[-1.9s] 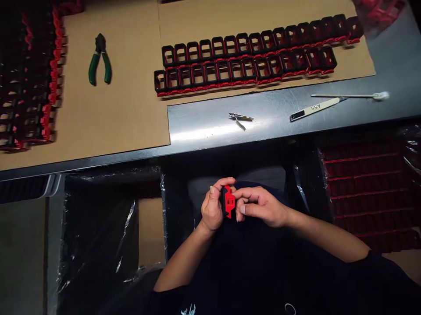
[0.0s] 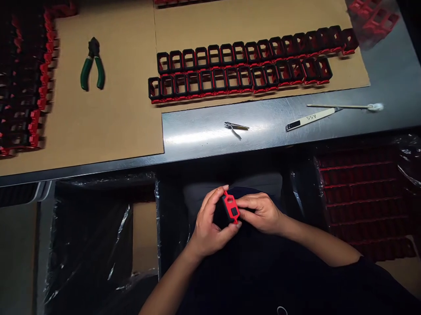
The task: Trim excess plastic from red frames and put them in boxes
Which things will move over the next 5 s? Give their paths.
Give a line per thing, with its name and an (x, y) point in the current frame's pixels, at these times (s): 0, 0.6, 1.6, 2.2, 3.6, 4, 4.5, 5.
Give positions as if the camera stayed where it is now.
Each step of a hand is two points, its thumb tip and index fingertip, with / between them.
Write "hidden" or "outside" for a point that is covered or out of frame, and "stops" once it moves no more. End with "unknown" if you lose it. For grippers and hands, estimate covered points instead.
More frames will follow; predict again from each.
red and black plastic frame: (230, 208) (234, 208) (240, 218) (234, 215) (208, 215) (228, 220) (231, 218) (230, 218)
metal nail clipper: (236, 128) (236, 128) (236, 128) (236, 128) (242, 131) (247, 222) stops
left hand: (237, 219)/(224, 188) (236, 215)/(227, 191) (244, 235)/(214, 196) (238, 226)/(215, 190) (214, 241)/(203, 195) (236, 237)/(221, 199) (239, 232)/(225, 198) (239, 232)/(224, 197)
right hand: (234, 211)/(224, 209) (238, 227)/(230, 199) (244, 203)/(241, 207) (243, 203)/(233, 198) (242, 140)/(243, 131) (252, 229)/(244, 225) (245, 231)/(244, 233) (245, 230)/(243, 231)

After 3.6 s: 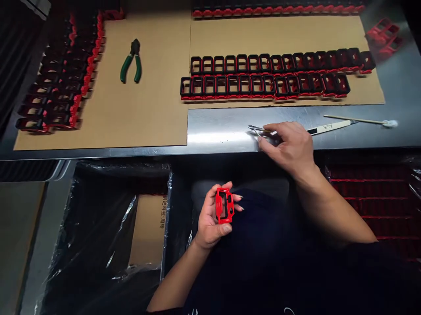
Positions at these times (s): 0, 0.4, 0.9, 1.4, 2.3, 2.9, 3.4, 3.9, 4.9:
red and black plastic frame: (224, 206) (242, 213) (245, 212) (244, 212) (244, 210) (231, 211) (231, 214) (237, 206) (238, 206)
metal nail clipper: (262, 132) (263, 216) (261, 216) (260, 216) (260, 217) (254, 162) (241, 122) stops
left hand: (230, 230)/(220, 187) (248, 231)/(239, 192) (250, 227)/(242, 191) (250, 227)/(241, 191) (251, 233)/(239, 190) (241, 235)/(223, 197) (244, 237)/(222, 201) (246, 229)/(229, 189) (246, 224)/(230, 188)
right hand: (261, 140)/(262, 132) (266, 224)/(260, 218) (259, 226)/(257, 227) (258, 225)/(257, 225) (257, 227)/(254, 225) (256, 169)/(256, 164) (247, 135)/(248, 125) (251, 211)/(237, 209) (246, 209)/(233, 205)

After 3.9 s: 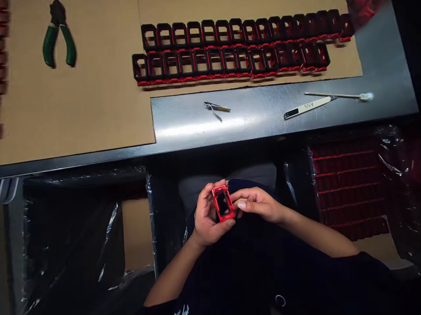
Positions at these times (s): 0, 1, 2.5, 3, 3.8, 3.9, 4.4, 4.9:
left hand: (234, 225)/(212, 186) (234, 219)/(214, 185) (235, 222)/(220, 183) (237, 218)/(219, 183) (224, 215)/(215, 184) (220, 213)/(216, 184) (226, 218)/(216, 190) (229, 225)/(221, 193)
right hand: (237, 206)/(224, 204) (231, 205)/(219, 201) (231, 198)/(229, 200) (231, 201)/(228, 196) (226, 192)/(221, 200) (225, 194)/(219, 201) (229, 205)/(229, 202) (226, 208)/(227, 208)

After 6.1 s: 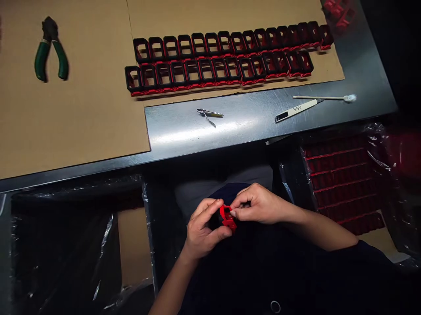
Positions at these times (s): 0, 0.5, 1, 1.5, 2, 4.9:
red and black plastic frame: (227, 218) (229, 217) (227, 216) (228, 215) (220, 210) (287, 132)
left hand: (230, 234)/(223, 200) (233, 235)/(225, 200) (231, 233)/(223, 199) (233, 232)/(225, 199) (215, 220)/(212, 191) unknown
right hand: (232, 213)/(228, 216) (229, 215)/(233, 218) (235, 214)/(229, 216) (231, 213)/(234, 217) (229, 213)/(222, 209) (291, 139)/(285, 137)

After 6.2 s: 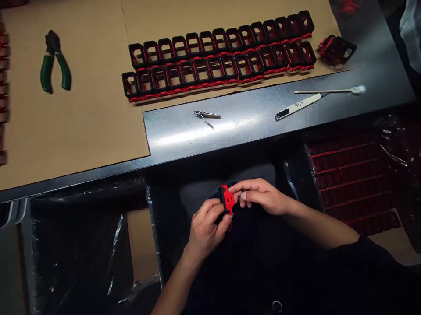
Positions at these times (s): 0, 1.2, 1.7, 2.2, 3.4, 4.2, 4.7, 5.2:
left hand: (229, 212)/(232, 208) (239, 216)/(230, 204) (229, 215)/(224, 210) (229, 217)/(219, 195) (226, 214)/(213, 189) (229, 215)/(221, 192) (231, 219)/(223, 190) (229, 216)/(221, 189)
right hand: (238, 197)/(225, 195) (233, 207)/(228, 211) (239, 201)/(232, 198) (228, 213)/(226, 206) (232, 194)/(226, 195) (233, 204)/(227, 201) (233, 201)/(230, 199) (235, 214)/(233, 208)

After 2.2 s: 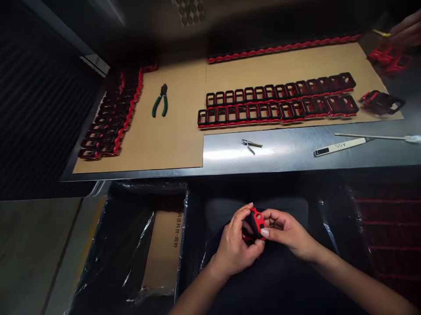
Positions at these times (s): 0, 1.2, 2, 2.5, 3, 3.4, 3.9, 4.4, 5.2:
red and black plastic frame: (257, 222) (253, 222) (259, 226) (260, 226) (261, 223) (270, 230) (273, 226) (268, 225) (252, 224)
red and black plastic frame: (248, 234) (248, 237) (250, 238) (251, 242) (249, 235) (254, 240) (258, 237) (250, 238) (247, 252)
left hand: (256, 239)/(252, 212) (255, 234)/(246, 205) (257, 236)/(253, 210) (258, 241)/(255, 209) (256, 237)/(254, 207) (272, 251)/(265, 223) (275, 243)/(268, 219) (260, 239)/(263, 215) (254, 242)/(252, 209)
right hand: (260, 232)/(256, 225) (265, 215)/(257, 215) (265, 224)/(258, 220) (266, 221)/(261, 220) (266, 235)/(265, 229) (277, 222)/(266, 225) (268, 216)/(262, 219) (270, 231)/(270, 218) (266, 226)/(261, 220)

